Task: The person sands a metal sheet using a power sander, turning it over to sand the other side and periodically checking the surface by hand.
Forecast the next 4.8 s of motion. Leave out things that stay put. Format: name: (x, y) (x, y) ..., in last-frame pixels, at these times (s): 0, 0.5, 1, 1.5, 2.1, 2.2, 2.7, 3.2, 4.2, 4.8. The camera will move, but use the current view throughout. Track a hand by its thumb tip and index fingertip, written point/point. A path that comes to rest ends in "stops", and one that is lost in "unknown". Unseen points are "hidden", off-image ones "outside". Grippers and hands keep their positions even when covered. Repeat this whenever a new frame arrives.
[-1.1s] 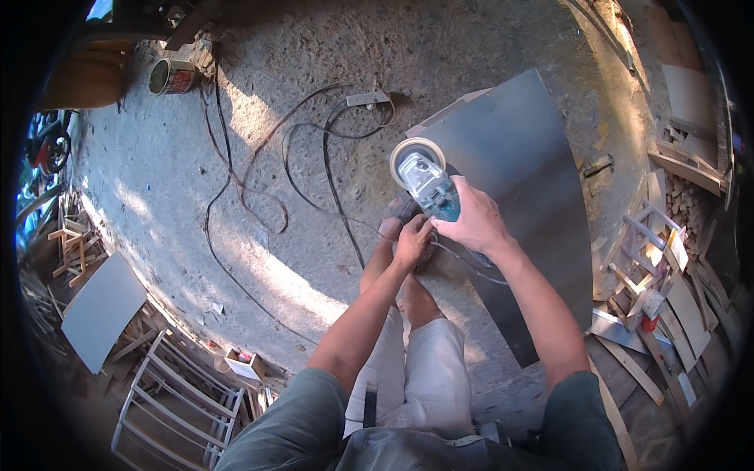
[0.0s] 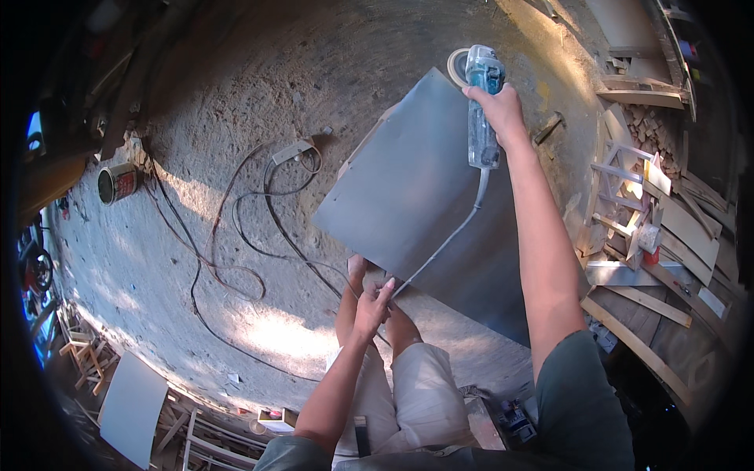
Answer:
corded power sander with round disc: (482, 104) (458, 122) (529, 217) (567, 275) (584, 307) (587, 312) (583, 345) (580, 347) (513, 366) (336, 283)
large grey metal sheet: (442, 206) (442, 206) (442, 206) (442, 206) (442, 206) (442, 206) (497, 260) (512, 272) (508, 263) (469, 224)
left hand: (390, 281)/(392, 292) (378, 293)/(381, 278) (440, 335)/(437, 309) (508, 244)/(527, 213) (508, 239)/(524, 208) (510, 232)/(529, 202) (536, 192)/(527, 191) (557, 214)/(565, 194) (368, 334)/(350, 325) (355, 179)/(342, 175)
right hand: (466, 93)/(482, 93) (439, 107)/(456, 110) (526, 206)/(530, 207) (571, 267)/(567, 268) (590, 298)/(585, 300) (593, 303)/(588, 305) (593, 338)/(585, 337) (588, 343)/(581, 341) (504, 374)/(515, 364) (326, 306)/(353, 285)

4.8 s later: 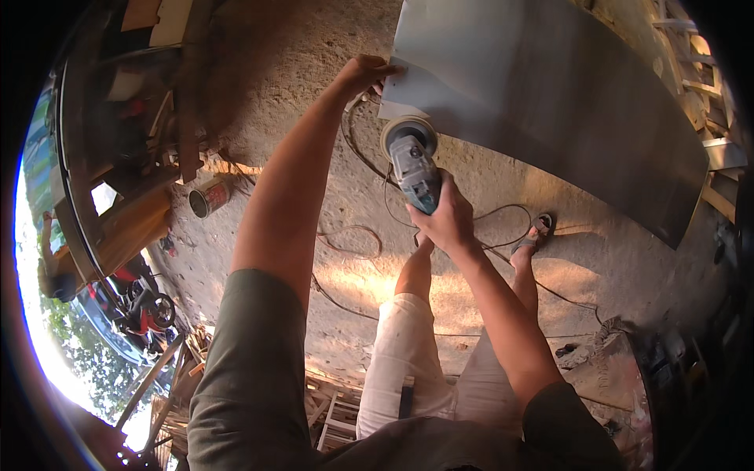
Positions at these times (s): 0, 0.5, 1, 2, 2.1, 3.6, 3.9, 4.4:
corded power sander with round disc: (417, 174) (406, 164) (504, 196) (620, 243) (625, 246) (626, 249) (574, 226) (400, 163)
large grey metal sheet: (554, 94) (552, 102) (541, 100) (544, 81) stops
left hand: (400, 69)/(390, 76) (391, 67)/(386, 77) (381, 64)/(371, 76) (538, 128)/(517, 79) (537, 127)/(515, 79) (546, 133)/(518, 82) (557, 118)/(542, 90) outside/(451, 4)
right hand: (414, 206)/(437, 171) (403, 192)/(429, 163) (490, 215)/(521, 197) (611, 245)/(622, 244) (617, 247)/(626, 247) (624, 245)/(630, 242) (562, 224)/(576, 222) (387, 179)/(417, 161)

